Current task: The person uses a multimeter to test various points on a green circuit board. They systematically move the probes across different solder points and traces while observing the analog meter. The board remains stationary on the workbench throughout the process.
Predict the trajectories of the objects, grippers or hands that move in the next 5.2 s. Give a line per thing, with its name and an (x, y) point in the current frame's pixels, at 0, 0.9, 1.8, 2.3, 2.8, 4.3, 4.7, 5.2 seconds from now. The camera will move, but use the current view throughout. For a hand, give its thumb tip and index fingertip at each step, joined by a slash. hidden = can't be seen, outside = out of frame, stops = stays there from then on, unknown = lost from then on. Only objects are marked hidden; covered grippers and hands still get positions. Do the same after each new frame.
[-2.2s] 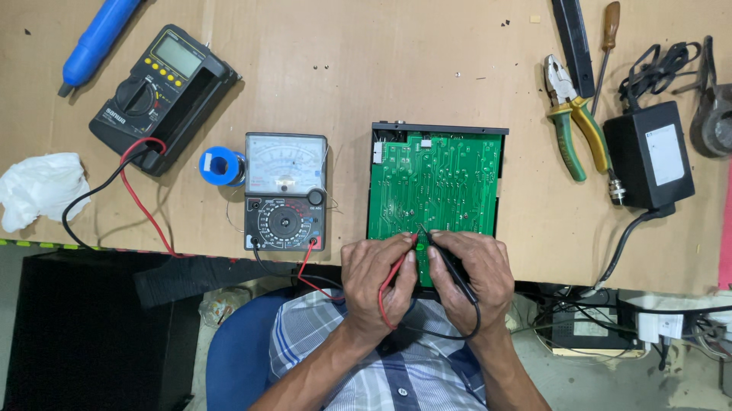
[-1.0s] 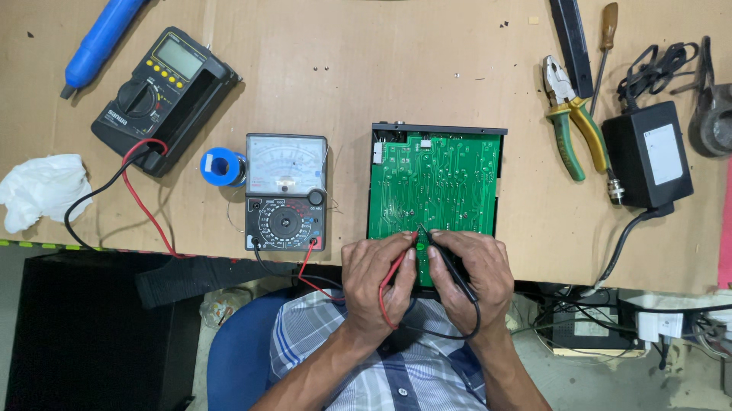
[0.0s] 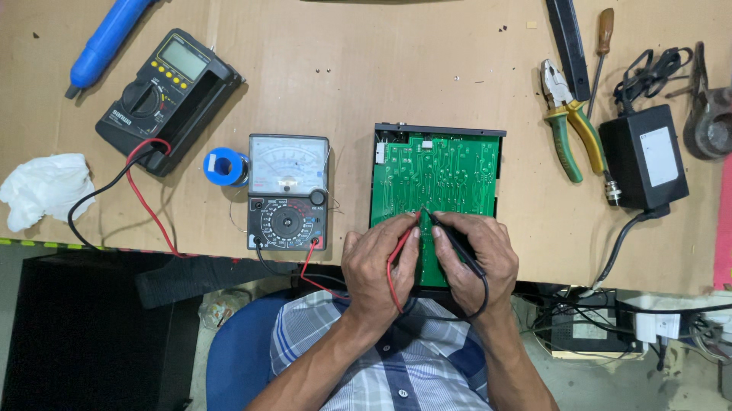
red multimeter probe: (404, 236) (404, 236) (404, 236) (404, 237) (399, 235) (406, 234) (412, 234) (410, 260)
black multimeter probe: (456, 243) (457, 243) (456, 242) (456, 242) (456, 244) (489, 242) (509, 228) (488, 265)
left hand: (420, 231)/(420, 218) (418, 231)/(419, 218) (418, 231)/(419, 218) (419, 231)/(418, 218) (415, 231)/(415, 218) (421, 231)/(423, 216) (429, 233)/(429, 221) (424, 259)/(424, 244)
right hand: (436, 228)/(438, 220) (434, 228)/(438, 219) (435, 227)/(437, 216) (434, 228)/(436, 219) (434, 229)/(436, 218) (466, 227)/(478, 212) (484, 208)/(493, 197) (464, 253)/(472, 239)

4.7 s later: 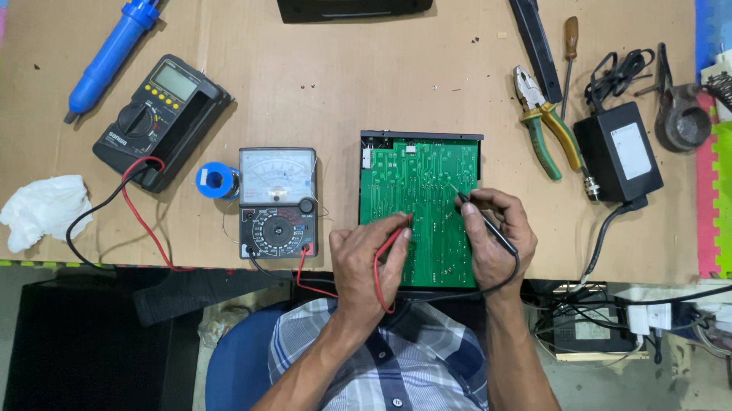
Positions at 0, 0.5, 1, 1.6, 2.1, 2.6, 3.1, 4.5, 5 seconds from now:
red multimeter probe: (395, 234) (394, 258) (411, 233) stops
black multimeter probe: (488, 224) (471, 261) (473, 245) (472, 244) (472, 244) (477, 249) stops
left hand: (411, 232)/(411, 220) (407, 257)/(407, 242) (427, 229)/(428, 217) (429, 228)/(433, 216) (429, 227)/(432, 216) (430, 230)/(431, 218) (431, 230)/(433, 218) (426, 235)/(430, 223) (424, 234)/(430, 224)
right hand: (463, 207)/(471, 195) (447, 250)/(454, 237) (448, 223)/(455, 220) (450, 224)/(453, 222) (449, 222)/(453, 221) (455, 224)/(460, 224) (454, 222)/(458, 223) (451, 228)/(456, 230) (451, 227)/(455, 229)

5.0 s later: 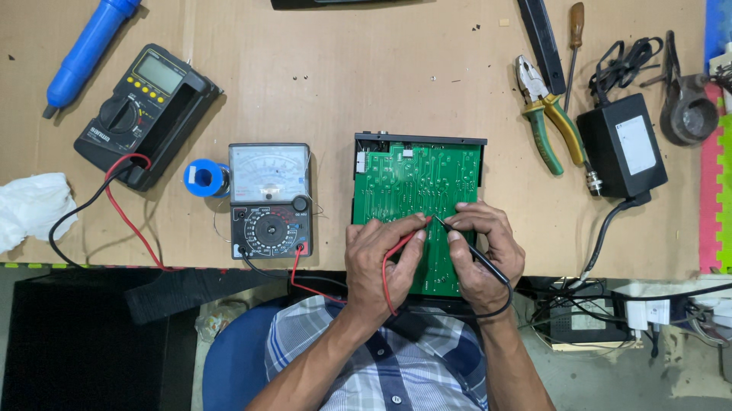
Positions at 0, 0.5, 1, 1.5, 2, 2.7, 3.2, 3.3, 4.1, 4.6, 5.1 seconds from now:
black multimeter probe: (476, 252) (476, 251) (478, 253) (477, 253) (477, 252) (476, 254) (476, 254) (476, 254) (475, 253) (476, 254) (498, 244)
right hand: (450, 227)/(454, 228) (451, 228)/(454, 228) (451, 228)/(456, 231) (451, 229)/(454, 231) (452, 228)/(454, 231) (451, 229)/(454, 232) (451, 229)/(453, 232) (451, 229)/(453, 232) (451, 228)/(453, 231) (451, 229)/(454, 232) (482, 222)/(490, 218)

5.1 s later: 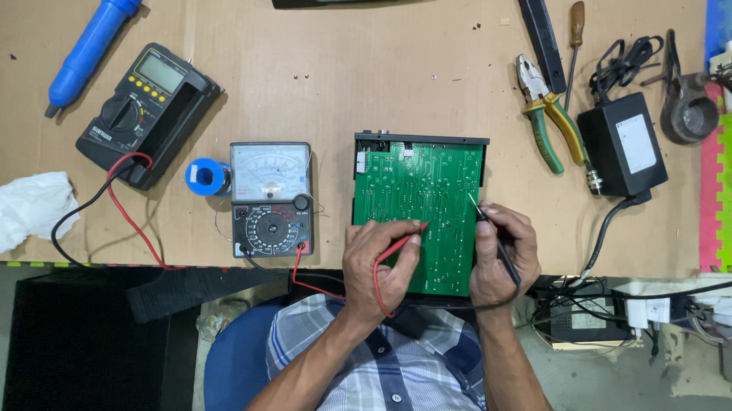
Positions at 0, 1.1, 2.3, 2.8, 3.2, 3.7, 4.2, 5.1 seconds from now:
red multimeter probe: (404, 240) (407, 239) (415, 279) (386, 267) (385, 265) (386, 260) stops
black multimeter probe: (499, 243) (493, 230) (503, 274) (469, 281) (453, 277) (446, 266) stops
left hand: (419, 238)/(421, 230) (421, 238)/(422, 227) (433, 276)/(435, 267) (397, 264)/(396, 250) (399, 262)/(396, 250) (399, 256)/(400, 245) stops
right hand: (483, 222)/(491, 217) (469, 205)/(481, 197) (488, 248)/(500, 239) (447, 259)/(455, 250) (425, 255)/(431, 245) (420, 249)/(426, 239) stops

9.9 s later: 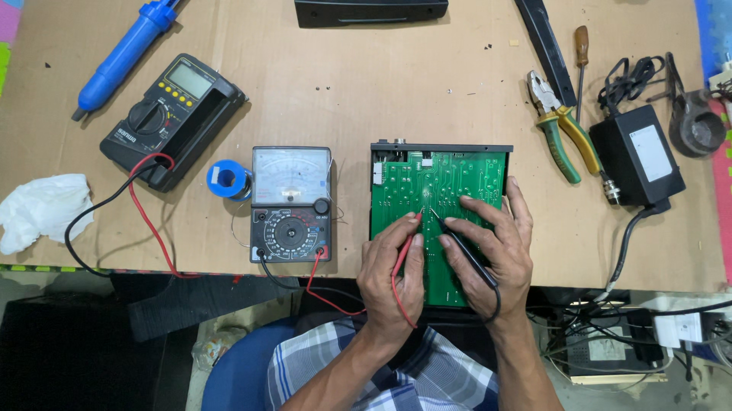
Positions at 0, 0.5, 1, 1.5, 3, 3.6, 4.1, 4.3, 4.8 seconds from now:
red multimeter probe: (407, 241) (408, 240) (409, 238) (407, 240) (421, 234) (421, 234) (421, 235) (414, 239) (414, 238)
black multimeter probe: (468, 251) (467, 250) (467, 248) (468, 251) (468, 230) (466, 231) (466, 230) (463, 231) (459, 233)
left hand: (420, 238)/(418, 222) (419, 239)/(417, 222) (419, 238)/(416, 220) (416, 241)/(413, 223) (430, 227)/(429, 201) (429, 227)/(427, 201) (429, 228)/(427, 200) (425, 231)/(424, 205) (423, 231)/(423, 205)

